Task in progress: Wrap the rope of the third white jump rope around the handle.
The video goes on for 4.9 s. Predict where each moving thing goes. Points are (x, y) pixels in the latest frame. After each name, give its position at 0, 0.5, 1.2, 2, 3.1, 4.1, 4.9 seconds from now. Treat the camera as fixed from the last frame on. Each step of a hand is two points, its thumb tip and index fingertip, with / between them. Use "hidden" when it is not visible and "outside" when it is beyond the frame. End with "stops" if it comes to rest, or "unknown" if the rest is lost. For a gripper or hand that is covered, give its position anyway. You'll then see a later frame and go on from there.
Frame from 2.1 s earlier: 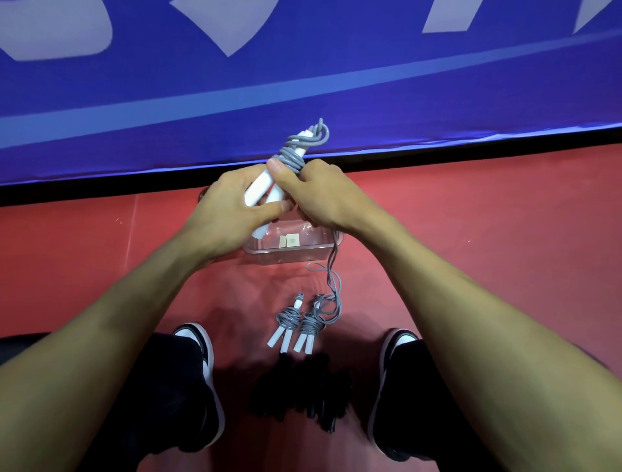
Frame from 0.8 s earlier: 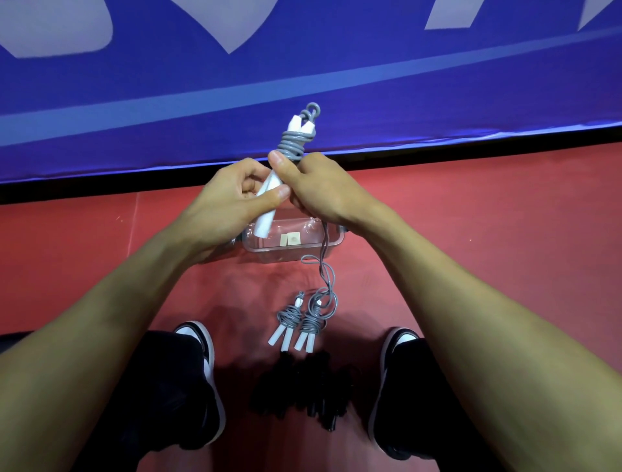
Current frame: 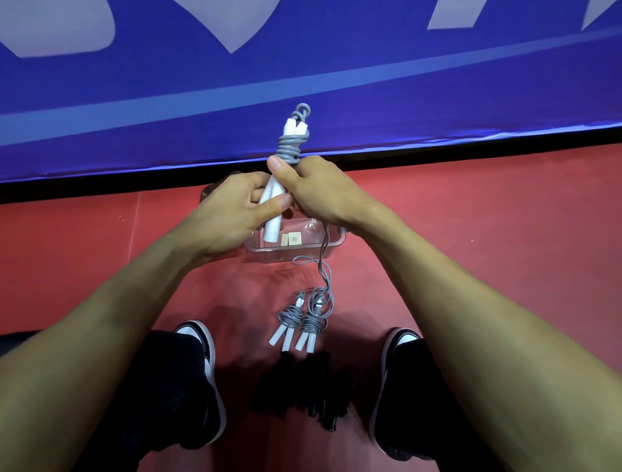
white-handled jump rope with gray cord: (286, 161) (284, 156) (277, 154) (267, 154) (265, 157) (274, 157) (259, 167)
left hand: (290, 193)/(297, 195) (292, 195)/(294, 193) (284, 177)/(294, 174) (270, 151)/(284, 170) (283, 171)/(287, 165) (267, 159)/(287, 176) (285, 196)/(273, 169)
right hand: (268, 158)/(290, 205) (266, 147)/(295, 198) (279, 143)/(288, 206) (269, 150)/(290, 211) (282, 147)/(298, 212) (283, 152)/(302, 214) (274, 160)/(292, 219)

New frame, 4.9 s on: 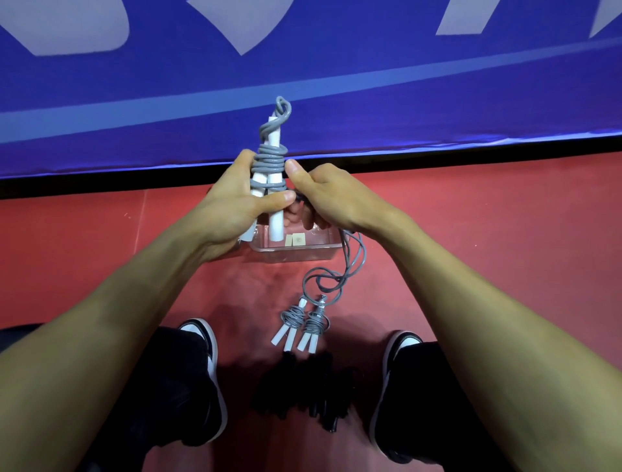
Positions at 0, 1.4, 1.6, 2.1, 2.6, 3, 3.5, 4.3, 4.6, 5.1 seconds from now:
white-handled jump rope with gray cord: (269, 167) (270, 168) (269, 167) (259, 160) (270, 160) (276, 156) (273, 159) (274, 157) (271, 168) (267, 165)
left hand: (294, 197)/(282, 170) (299, 192)/(300, 189) (295, 188)/(294, 177) (286, 181)/(278, 172) (288, 174)/(273, 170) (267, 160)/(292, 170) (297, 177)/(300, 181) (284, 160)/(297, 187) (296, 184)/(287, 183) (287, 196)/(286, 177)
right hand: (285, 161)/(301, 220) (283, 152)/(295, 215) (282, 154)/(294, 217) (271, 165)/(288, 217) (280, 158)/(292, 217) (279, 157)/(294, 212) (281, 157)/(287, 217) (282, 155)/(295, 213) (288, 167)/(303, 218) (282, 159)/(304, 213)

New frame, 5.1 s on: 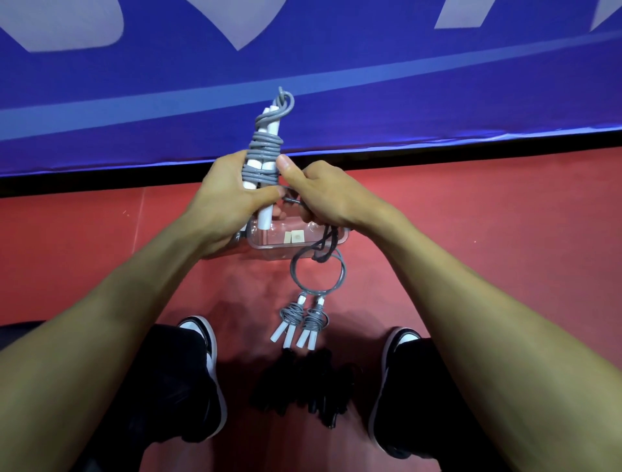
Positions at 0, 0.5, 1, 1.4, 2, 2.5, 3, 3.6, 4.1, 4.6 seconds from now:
white-handled jump rope with gray cord: (262, 162) (276, 160) (276, 158) (274, 158) (278, 166) (283, 171) (280, 171) (262, 167) (280, 168) (265, 165)
left hand: (284, 192)/(282, 173) (273, 157)/(294, 173) (279, 162)/(285, 166) (291, 164)/(295, 165) (278, 159)/(297, 165) (289, 183)/(292, 176) (291, 190)/(284, 177) (286, 189)/(273, 172) (287, 174)/(301, 178) (289, 174)/(281, 164)
right hand: (278, 155)/(301, 210) (278, 151)/(315, 191) (282, 150)/(303, 200) (285, 150)/(306, 207) (280, 151)/(303, 210) (278, 152)/(291, 212) (271, 149)/(290, 214) (267, 160)/(286, 220) (277, 156)/(306, 216) (283, 144)/(300, 218)

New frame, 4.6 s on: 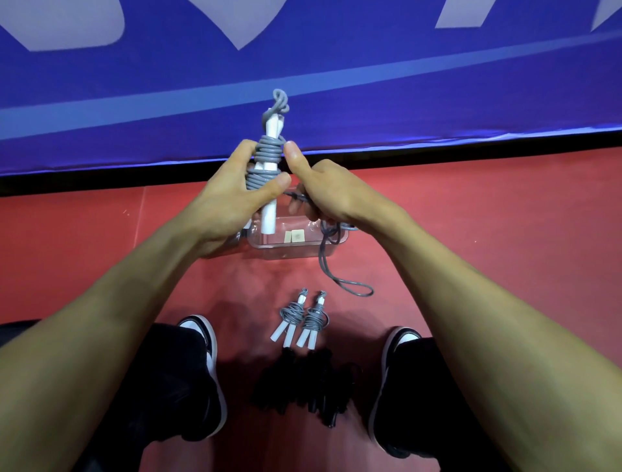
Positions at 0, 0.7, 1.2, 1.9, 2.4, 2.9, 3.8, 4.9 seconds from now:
white-handled jump rope with gray cord: (265, 164) (271, 168) (284, 165) (280, 174) (284, 177) (280, 178) (272, 172) (284, 178)
left hand: (289, 173)/(281, 163) (290, 196)/(291, 162) (276, 176)/(298, 164) (297, 212)/(294, 177) (291, 208)/(292, 179) (298, 216)/(291, 189) (291, 207)/(283, 182) (293, 199)/(292, 174)
right hand: (284, 143)/(300, 217) (279, 152)/(301, 219) (284, 150)/(302, 216) (279, 153)/(304, 215) (274, 159)/(296, 212) (271, 164)/(287, 218) (267, 163)/(291, 218) (292, 162)/(315, 202)

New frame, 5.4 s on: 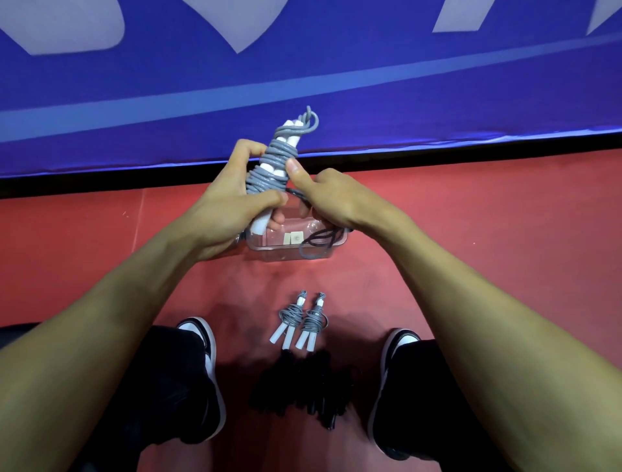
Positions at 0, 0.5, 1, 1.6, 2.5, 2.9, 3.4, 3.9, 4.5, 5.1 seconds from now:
white-handled jump rope with gray cord: (271, 170) (280, 170) (278, 171) (287, 177) (286, 173) (280, 187) (286, 192) (272, 188) (266, 183) (252, 178)
left hand: (284, 198)/(277, 163) (291, 185)/(300, 177) (309, 210)/(290, 181) (298, 206)/(299, 188) (298, 193)/(292, 172) (307, 222)/(302, 192) (302, 200)/(310, 182) (299, 209)/(295, 177) (284, 192)/(283, 187) (276, 183)/(270, 172)
right hand: (285, 160)/(309, 213) (290, 160)/(309, 210) (306, 188)/(308, 208) (295, 190)/(317, 204) (312, 203)/(315, 212) (302, 212)/(320, 213) (308, 207)/(320, 214) (291, 205)/(314, 221) (307, 218)/(325, 226) (292, 161)/(306, 188)

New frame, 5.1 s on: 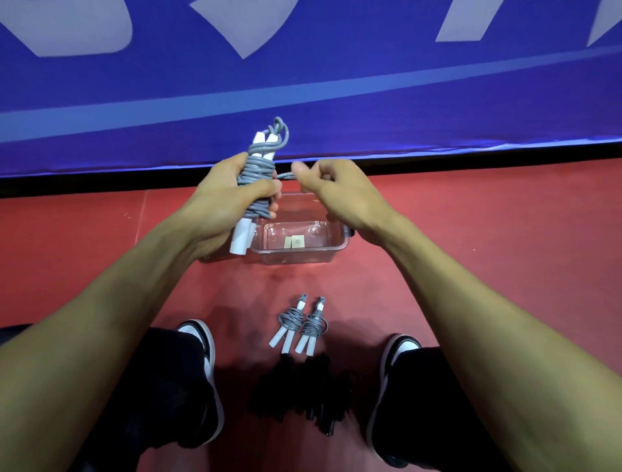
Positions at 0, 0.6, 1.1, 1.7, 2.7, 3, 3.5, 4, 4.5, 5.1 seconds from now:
white-handled jump rope with gray cord: (257, 182) (273, 195) (276, 194) (269, 189) (268, 189) (276, 192) (265, 189) (279, 191) (270, 193) (279, 190)
left hand: (280, 187)/(274, 177) (303, 208)/(292, 200) (307, 198)/(303, 187) (291, 191)/(292, 171) (291, 190)/(282, 180) (293, 190)/(300, 183) (301, 196)/(287, 179) (307, 207)/(302, 191) (302, 211)/(279, 181) (297, 203)/(308, 185)
right hand: (296, 166)/(310, 193) (306, 201)/(309, 199) (305, 207)/(313, 210) (291, 208)/(299, 212) (291, 201)/(291, 224) (297, 200)/(304, 216) (304, 222)/(295, 204) (310, 211)/(296, 199) (302, 209)/(291, 187) (315, 209)/(310, 196)

